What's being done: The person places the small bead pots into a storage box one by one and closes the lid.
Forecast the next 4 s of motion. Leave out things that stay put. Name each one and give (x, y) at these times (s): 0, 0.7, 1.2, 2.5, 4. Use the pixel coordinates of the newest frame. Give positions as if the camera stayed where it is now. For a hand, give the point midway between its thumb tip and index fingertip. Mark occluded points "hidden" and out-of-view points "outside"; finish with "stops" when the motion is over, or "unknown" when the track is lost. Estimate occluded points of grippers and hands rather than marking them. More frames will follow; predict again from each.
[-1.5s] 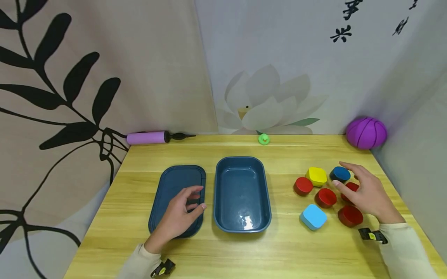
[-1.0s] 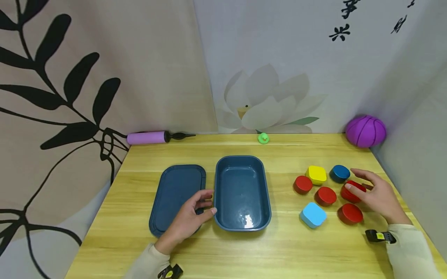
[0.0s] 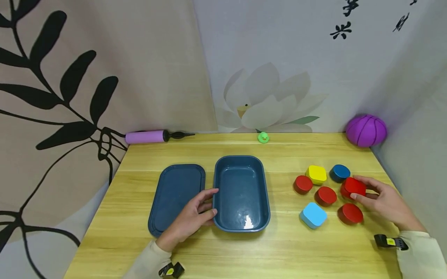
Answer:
red square bead pot: (353, 189) (320, 177) (285, 179) (228, 216) (227, 217)
right hand: (347, 186) (314, 175) (279, 179) (220, 217) (291, 174)

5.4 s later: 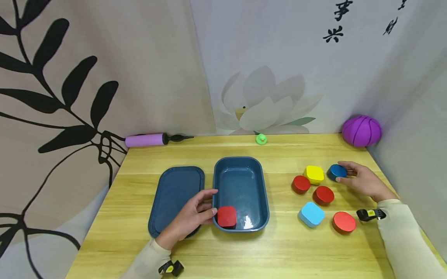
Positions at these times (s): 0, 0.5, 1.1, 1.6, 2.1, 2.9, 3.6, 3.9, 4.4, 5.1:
blue round bead pot: (337, 173) (338, 169) (315, 162) (282, 169) (257, 189) (245, 215) stops
right hand: (331, 170) (332, 167) (310, 161) (278, 168) (251, 189) (239, 218) (240, 209) (257, 194) (297, 186) (333, 207)

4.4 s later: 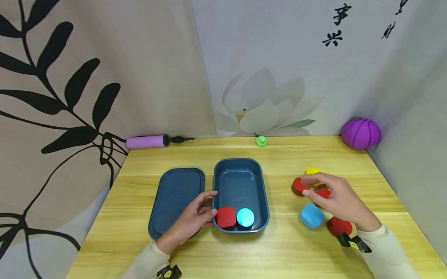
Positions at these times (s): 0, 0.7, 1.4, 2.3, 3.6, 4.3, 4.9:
red round bead pot: (339, 227) (339, 227) (339, 226) (315, 200) (239, 190) (224, 198) (225, 198)
right hand: (297, 187) (333, 208) (333, 224) (309, 198) (233, 191) (219, 199) (230, 192)

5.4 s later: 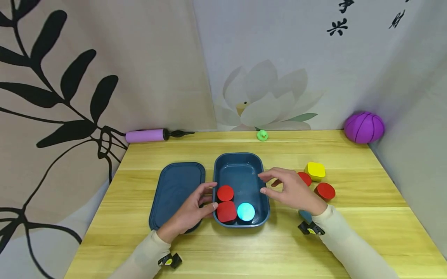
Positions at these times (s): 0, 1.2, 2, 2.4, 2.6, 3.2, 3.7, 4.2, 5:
light blue square bead pot: (305, 216) (312, 211) (311, 210) (304, 200) (294, 191) (262, 180) (246, 189) (243, 194) (243, 194)
right hand: (255, 184) (305, 204) (303, 206) (295, 197) (287, 190) (254, 179) (237, 189) (235, 195) (254, 178)

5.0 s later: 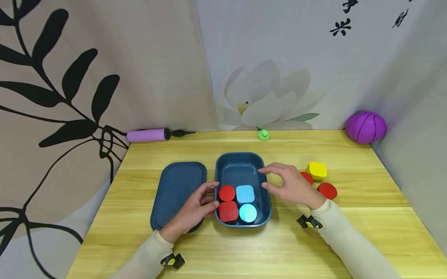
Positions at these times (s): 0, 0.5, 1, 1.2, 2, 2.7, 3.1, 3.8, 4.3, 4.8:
red round bead pot: (327, 191) (327, 191) (327, 191) (327, 191) (325, 192) (314, 176) (288, 164) (242, 167) (231, 175) (227, 179)
right hand: (256, 179) (284, 173) (313, 175) (322, 180) (318, 191) (307, 174) (282, 162) (238, 167) (225, 176) (225, 178)

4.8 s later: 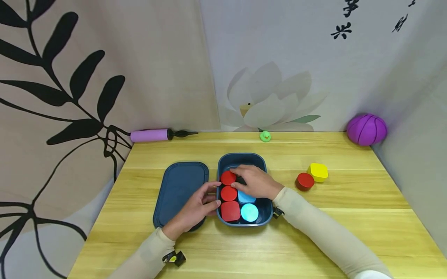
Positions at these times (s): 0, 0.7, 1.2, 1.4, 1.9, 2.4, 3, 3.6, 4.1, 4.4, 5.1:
red round bead pot: (305, 182) (305, 182) (305, 182) (305, 182) (305, 182) (305, 183) (298, 180) (277, 163) (254, 163) (243, 170) (245, 178)
right hand: (226, 178) (244, 169) (276, 166) (288, 169) (300, 179) (295, 181) (290, 179) (271, 163) (248, 164) (237, 170) (235, 178)

